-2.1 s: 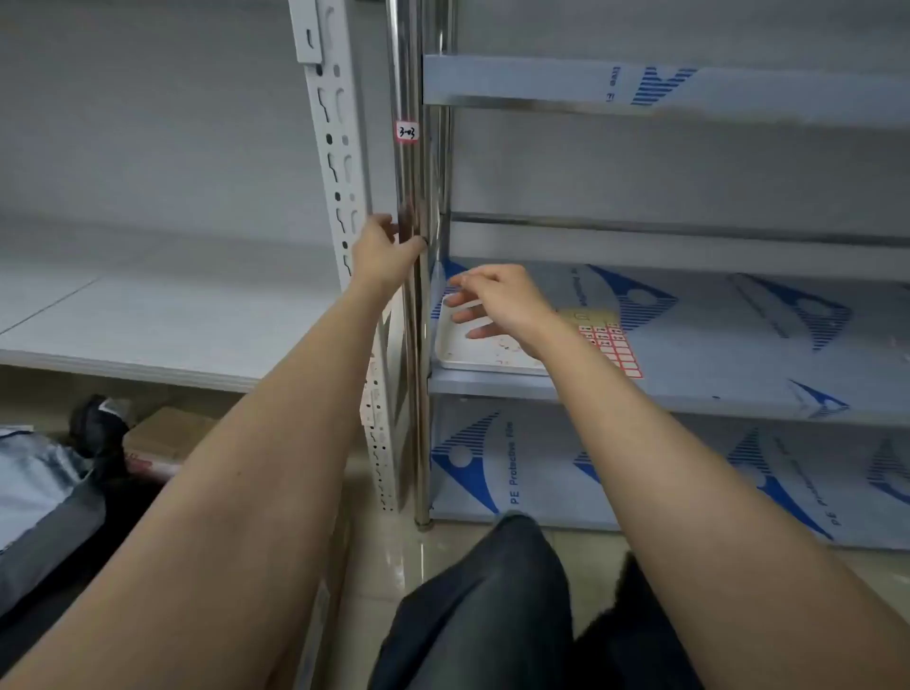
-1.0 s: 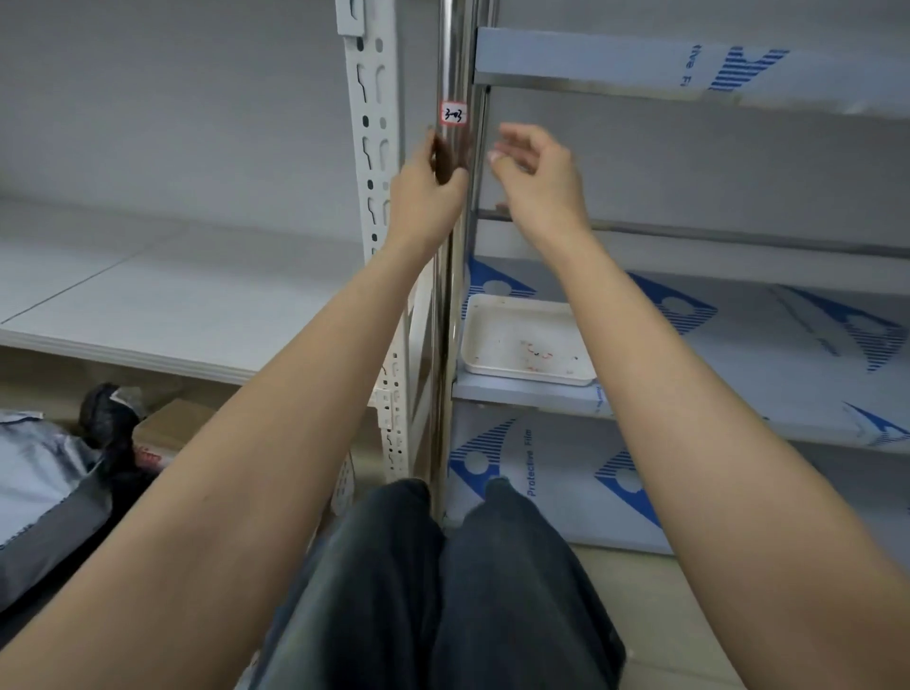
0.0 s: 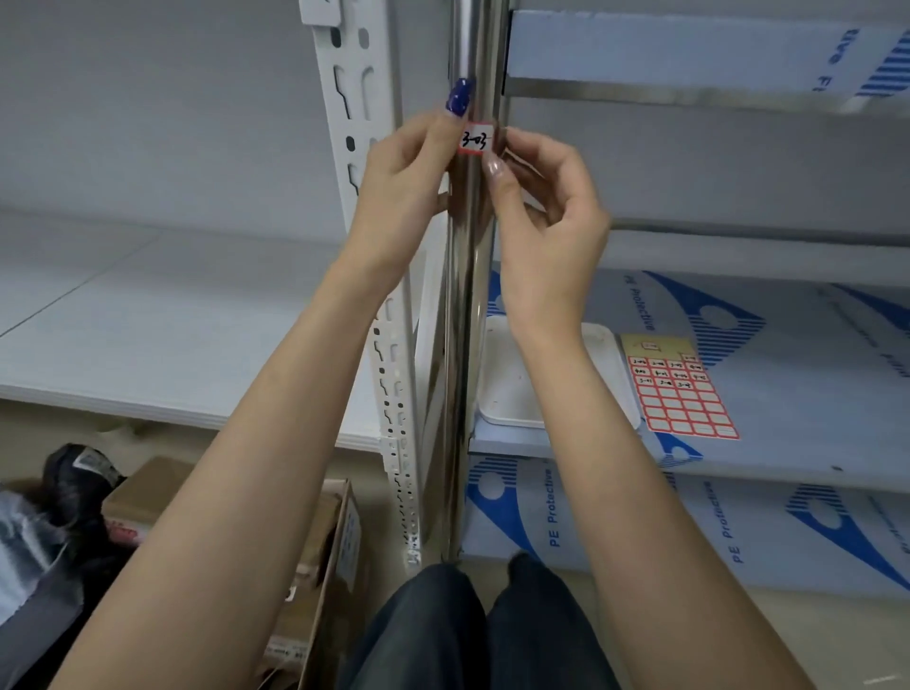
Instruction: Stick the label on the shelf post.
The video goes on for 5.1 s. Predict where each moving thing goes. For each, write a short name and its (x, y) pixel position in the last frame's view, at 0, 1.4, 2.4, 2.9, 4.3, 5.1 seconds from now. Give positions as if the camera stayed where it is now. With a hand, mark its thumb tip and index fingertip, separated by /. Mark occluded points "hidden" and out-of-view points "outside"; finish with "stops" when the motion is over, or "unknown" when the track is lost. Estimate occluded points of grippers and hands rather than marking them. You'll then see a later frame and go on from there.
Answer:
left hand: (463, 114)/(491, 155) (468, 88)/(494, 152) (446, 115)/(481, 163) (455, 119)/(481, 166) (454, 126)/(485, 164) (452, 134)/(487, 164)
right hand: (500, 171)/(508, 148) (501, 121)/(499, 133) (507, 139)/(503, 147) (501, 158)/(501, 165) (499, 133)/(507, 138) (500, 147)/(506, 143)

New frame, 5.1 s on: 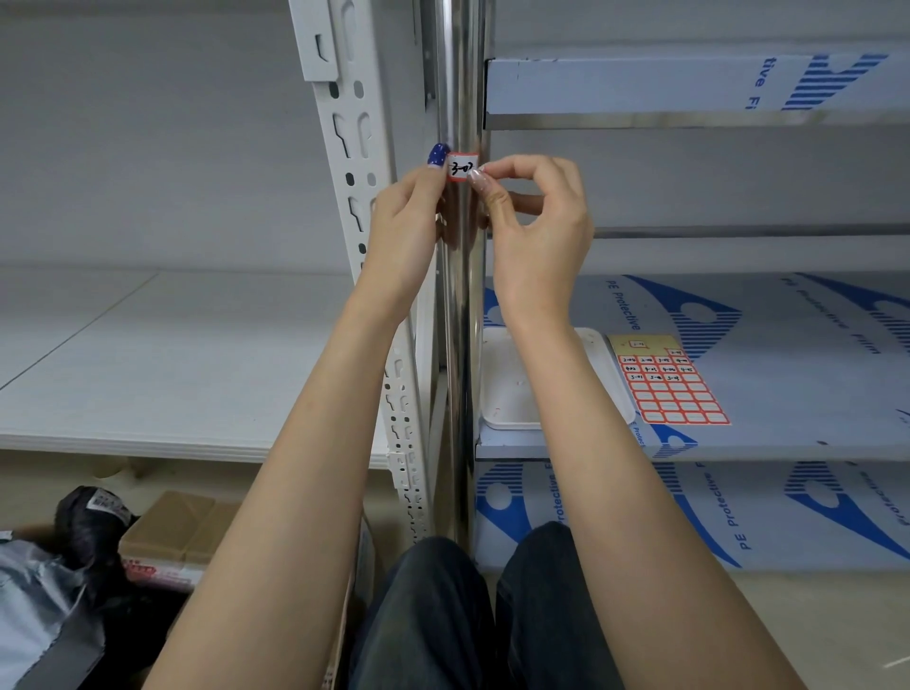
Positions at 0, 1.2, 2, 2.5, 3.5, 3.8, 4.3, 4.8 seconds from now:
small white and red label scrap: hidden (548, 289) (565, 357) (590, 371) (644, 368) (638, 374) (574, 395) hidden
left hand: (440, 165)/(473, 189) (528, 297)/(535, 282) (548, 358)/(567, 354) (572, 370)/(587, 365) (591, 370)/(633, 375) (570, 373)/(611, 373) (482, 380)/(506, 373) (420, 355)/(443, 350)
right hand: (483, 173)/(488, 169) (588, 295)/(546, 298) (631, 368)/(576, 364) (609, 393)/(613, 368) (648, 377)/(653, 356) (640, 383)/(642, 370) (576, 387)/(581, 386) (554, 366)/(559, 385)

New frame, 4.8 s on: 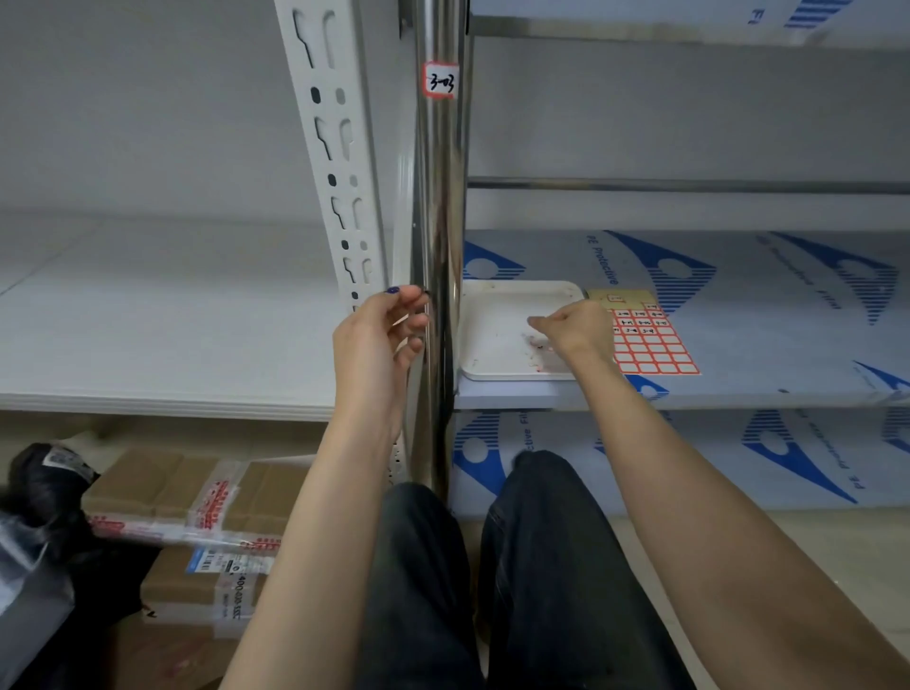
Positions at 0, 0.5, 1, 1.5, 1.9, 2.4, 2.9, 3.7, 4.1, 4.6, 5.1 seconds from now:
left hand: (397, 297)/(420, 291) (402, 247)/(428, 243) (448, 170)/(420, 123) (451, 140)/(450, 91) (449, 141)/(443, 94) (450, 139)/(446, 98) (451, 135)/(445, 101) (451, 135)/(447, 103) (451, 138)/(442, 97) (449, 136)/(446, 103) (452, 132)/(442, 105)
right hand: (533, 316)/(538, 335) (538, 312)/(538, 312) (494, 181)/(487, 179) (461, 104)/(475, 75) (467, 100)/(473, 84) (464, 106)/(474, 89) (464, 99)/(464, 91) (465, 97)/(468, 88) (460, 112)/(465, 99) (464, 96)/(468, 83) (462, 91)/(462, 93)

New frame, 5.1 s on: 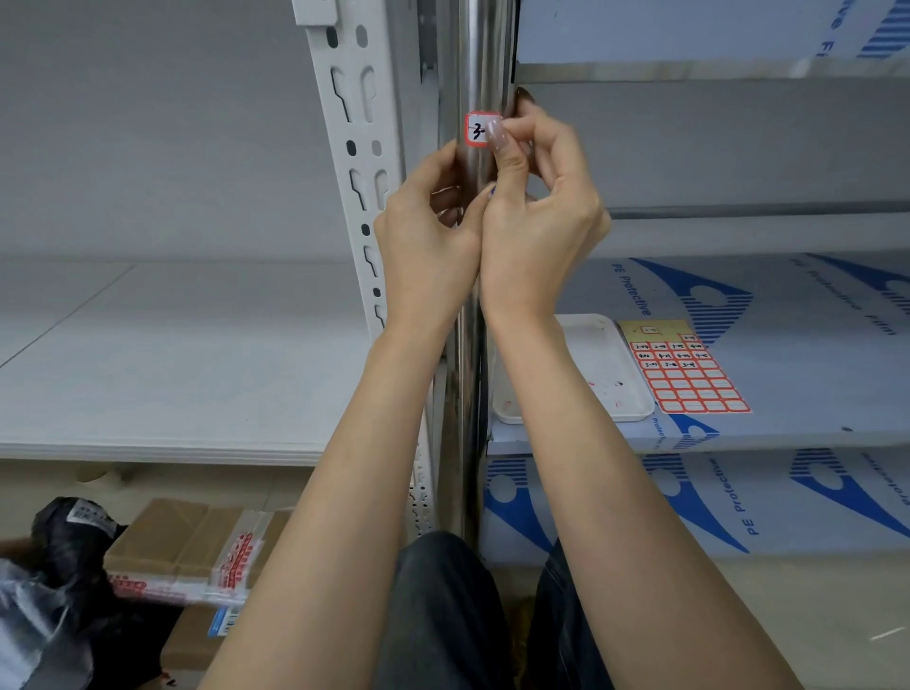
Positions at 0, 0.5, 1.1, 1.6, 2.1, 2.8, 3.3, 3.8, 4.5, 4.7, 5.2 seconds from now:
left hand: (494, 179)/(481, 151) (493, 186)/(477, 147) (494, 185)/(482, 147) (489, 188)/(480, 154) (491, 186)/(476, 151) (496, 186)/(456, 139) (507, 101)/(468, 130) (492, 90)/(472, 114) (460, 89)/(450, 122) (499, 106)/(493, 88) (509, 100)/(485, 106)
right hand: (506, 138)/(505, 140) (511, 143)/(517, 136) (514, 127)/(510, 135) (508, 131)/(516, 132) (513, 111)/(510, 123) (567, 102)/(533, 116) (616, 97)/(540, 115) (604, 92)/(536, 114) (598, 95)/(536, 118) (596, 95)/(535, 118) (533, 150)/(531, 120)

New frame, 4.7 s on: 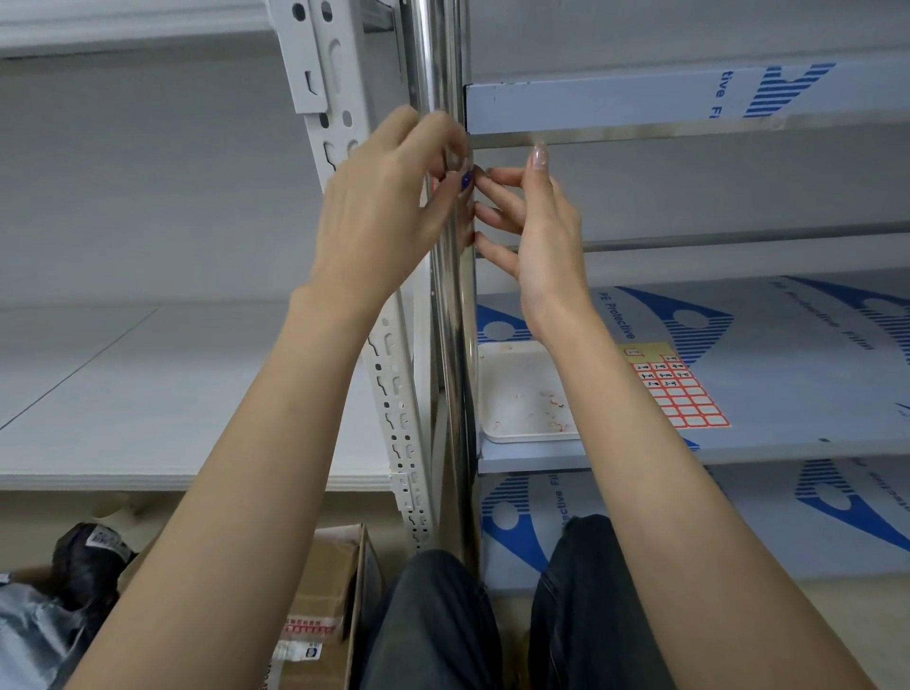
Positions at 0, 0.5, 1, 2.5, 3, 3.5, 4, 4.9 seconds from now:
small white and red label scrap: hidden hidden hidden (469, 282) (518, 295) (546, 358) hidden hidden
left hand: (454, 167)/(451, 154) (463, 162)/(447, 167) (450, 161)/(441, 168) (443, 303)/(479, 297) (470, 340)/(510, 324) (440, 359)/(469, 337) (406, 295)/(416, 284) (464, 184)/(436, 198)
right hand: (533, 155)/(489, 174) (489, 198)/(487, 175) (489, 209)/(487, 180) (481, 288)/(479, 265) (526, 296)/(523, 291) (542, 361)/(545, 353) (551, 361)/(545, 357) (509, 204)/(499, 189)

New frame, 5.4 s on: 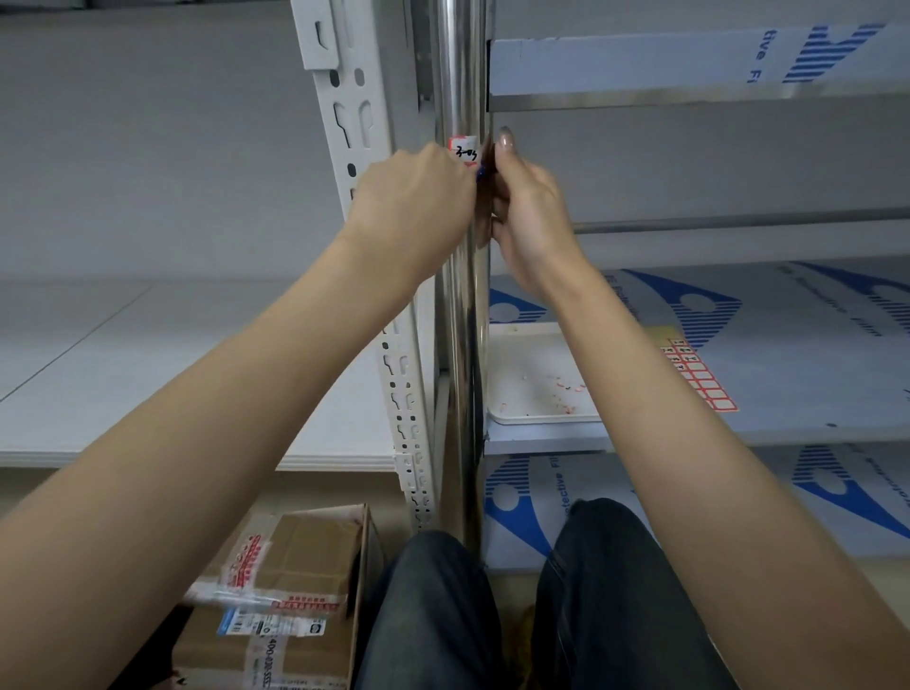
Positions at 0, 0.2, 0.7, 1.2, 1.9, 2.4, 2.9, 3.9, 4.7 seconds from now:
left hand: (434, 164)/(437, 167) (463, 158)/(449, 155) (468, 161)/(460, 154) (465, 157)/(454, 153) (461, 166)/(448, 178) (439, 167)/(454, 177) (452, 174)/(445, 195) (426, 171)/(443, 182) (489, 225)/(465, 212)
right hand: (498, 145)/(459, 172) (492, 148)/(459, 176) (490, 159)/(461, 164) (483, 157)/(452, 161) (483, 158)/(453, 158) (482, 162)/(458, 161) (487, 165)/(458, 173) (483, 159)/(462, 170) (479, 159)/(486, 143)

